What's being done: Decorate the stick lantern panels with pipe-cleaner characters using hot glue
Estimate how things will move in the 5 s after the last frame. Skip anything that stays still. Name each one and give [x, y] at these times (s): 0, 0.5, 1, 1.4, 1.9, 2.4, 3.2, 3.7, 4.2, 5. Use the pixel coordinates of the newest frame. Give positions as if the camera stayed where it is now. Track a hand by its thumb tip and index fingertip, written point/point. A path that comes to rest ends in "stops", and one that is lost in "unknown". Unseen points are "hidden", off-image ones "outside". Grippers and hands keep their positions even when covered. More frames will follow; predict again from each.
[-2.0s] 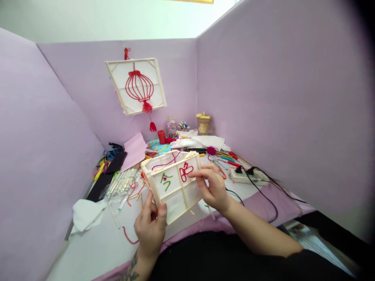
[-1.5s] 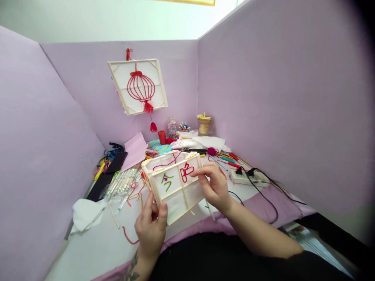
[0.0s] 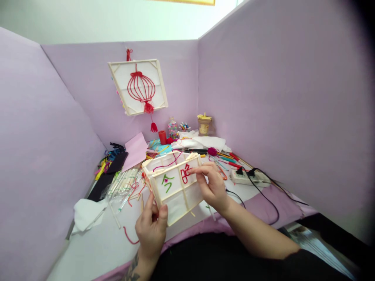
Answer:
stick-frame box lantern with characters: [175, 187] [173, 192] [179, 185] [176, 184] [175, 183] [171, 172] [171, 169] [170, 173] stops
long red yarn strand: [130, 239] [130, 239] [130, 239] [130, 239] [130, 239] [130, 239] [171, 214] [174, 216] [170, 200] [184, 209]
left hand: [162, 205]/[153, 191] [170, 208]/[161, 193] [177, 207]/[161, 192] [158, 203]/[149, 196] [166, 218]/[162, 216] [157, 193]/[154, 197] [159, 188]/[156, 192] [161, 207]/[161, 204] [145, 206]/[147, 203] [179, 212]/[181, 214]
right hand: [200, 175]/[193, 174] [213, 176]/[218, 179] [210, 178]/[209, 173] [206, 181]/[207, 182] [202, 180]/[206, 182] [194, 177]/[194, 172] [183, 210]/[183, 212] [190, 215]/[190, 218] [197, 196]/[194, 196] [192, 204]/[191, 204]

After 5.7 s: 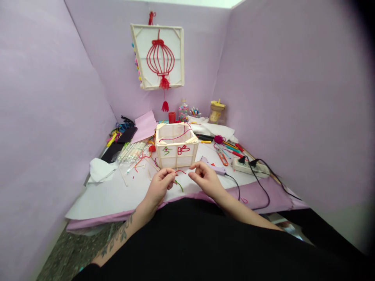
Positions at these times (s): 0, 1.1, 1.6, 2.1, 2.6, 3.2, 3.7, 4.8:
long red yarn strand: [180, 172] [184, 178] [184, 179] [185, 179] [185, 178] [185, 177] [174, 170] [171, 166]
orange thread snips: [222, 157] [222, 157] [222, 157] [222, 157] [222, 157] [222, 157] hidden [222, 147]
left hand: [177, 173]/[175, 176] [184, 181]/[183, 185] [185, 182]/[184, 187] [185, 183]/[184, 187] [185, 183]/[184, 188] [183, 182]/[183, 186] [173, 174]/[174, 177] [169, 172]/[171, 175]
right hand: [188, 174]/[191, 173] [186, 167]/[188, 170] [185, 170]/[189, 166] [187, 168]/[191, 165] [186, 170]/[190, 166] [186, 170]/[190, 166] [209, 154]/[211, 152] [223, 147]/[225, 141]

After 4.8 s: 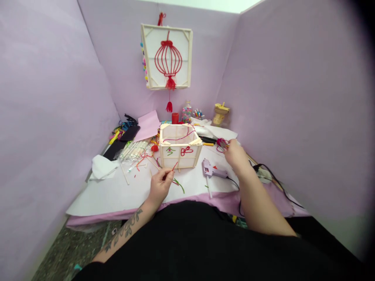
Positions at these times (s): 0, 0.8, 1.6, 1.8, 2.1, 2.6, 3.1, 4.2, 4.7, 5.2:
long red yarn strand: [175, 166] [187, 171] [187, 181] [185, 177] [186, 175] [190, 176] [191, 177] [190, 175] [192, 175] [178, 173]
orange thread snips: [226, 150] [195, 177] [194, 185] [193, 183] [197, 181] [203, 172] [207, 165] [207, 165] [211, 163] [196, 177]
left hand: [172, 173]/[174, 175] [187, 173]/[188, 176] [187, 182]/[181, 157] [187, 179]/[180, 156] [187, 175]/[189, 176] [191, 177]/[189, 183] [189, 174]/[193, 182] [188, 171]/[189, 172] [189, 175]/[195, 178] [175, 166]/[186, 163]
right hand: [226, 150]/[228, 144] [197, 178]/[193, 184] [196, 184]/[189, 195] [197, 182]/[189, 194] [198, 177]/[196, 191] [191, 179]/[187, 171] [194, 171]/[195, 172] [194, 170]/[194, 172] [197, 168]/[198, 170] [199, 174]/[198, 180]

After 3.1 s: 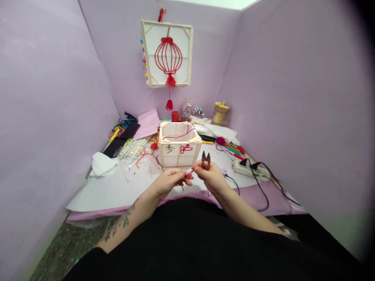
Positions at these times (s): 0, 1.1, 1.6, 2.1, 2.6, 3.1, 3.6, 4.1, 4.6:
long red yarn strand: [189, 174] [188, 172] [190, 173] [177, 170] [177, 174] [177, 175] [177, 175] [176, 179] [176, 181]
orange thread snips: [206, 162] [205, 162] [209, 161] [195, 174] [192, 169] stops
left hand: [188, 171]/[192, 179] [187, 168]/[188, 170] [188, 172]/[194, 175] [174, 163]/[185, 160] [163, 166]/[185, 164] [166, 164]/[187, 166] [172, 163]/[186, 164] [182, 171]/[186, 164] [183, 174]/[188, 165]
right hand: [192, 169]/[193, 169] [192, 167]/[193, 169] [196, 165]/[197, 168] [197, 171]/[196, 177] [192, 167]/[193, 175] stops

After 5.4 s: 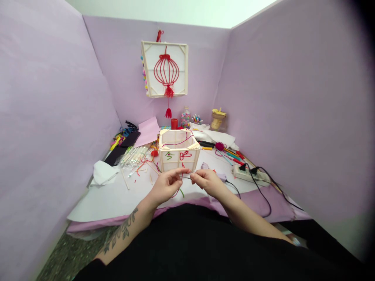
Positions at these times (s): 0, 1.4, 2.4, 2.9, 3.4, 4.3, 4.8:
long red yarn strand: [177, 190] [178, 190] [175, 190] [187, 191] [188, 191] [146, 188] [146, 188]
green yarn strand: [182, 193] [182, 193] [182, 193] [182, 193] [182, 191] [149, 188] [149, 188]
orange thread snips: [190, 178] [189, 179] [215, 157] [219, 164] stops
short red yarn piece: hidden hidden hidden [183, 172] [192, 172] [184, 181] [189, 178]
short red yarn piece: hidden hidden hidden [181, 172] [190, 173] [181, 181] [185, 176]
left hand: [184, 182]/[189, 171] [183, 183]/[189, 170] [176, 176]/[180, 167] [181, 179]/[185, 178] [184, 189]/[191, 189] [182, 182]/[182, 184] [187, 177]/[186, 178]
right hand: [189, 174]/[193, 184] [188, 176]/[193, 185] [212, 160]/[213, 162] [188, 176]/[185, 173] [192, 167]/[194, 171] [183, 177]/[185, 181] [188, 173]/[189, 176]

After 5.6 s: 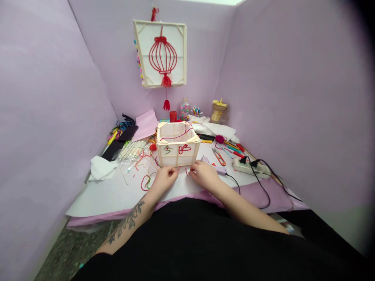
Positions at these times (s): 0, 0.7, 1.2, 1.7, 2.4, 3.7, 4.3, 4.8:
short red yarn piece: [187, 172] [187, 153] [187, 152] [188, 152] [186, 152] [188, 151] [186, 152] [190, 166]
left hand: [176, 172]/[177, 176] [177, 165]/[182, 156] [178, 161]/[186, 152] [177, 162]/[185, 151] [176, 162]/[184, 151] [175, 162]/[184, 151] [175, 162]/[184, 151] [168, 164]/[172, 160]
right hand: [191, 170]/[191, 172] [189, 156]/[189, 158] [188, 154]/[189, 156] [191, 152]/[192, 153] [189, 161]/[183, 154] [192, 160]/[188, 154] [186, 154]/[187, 155] [192, 169]/[191, 171]

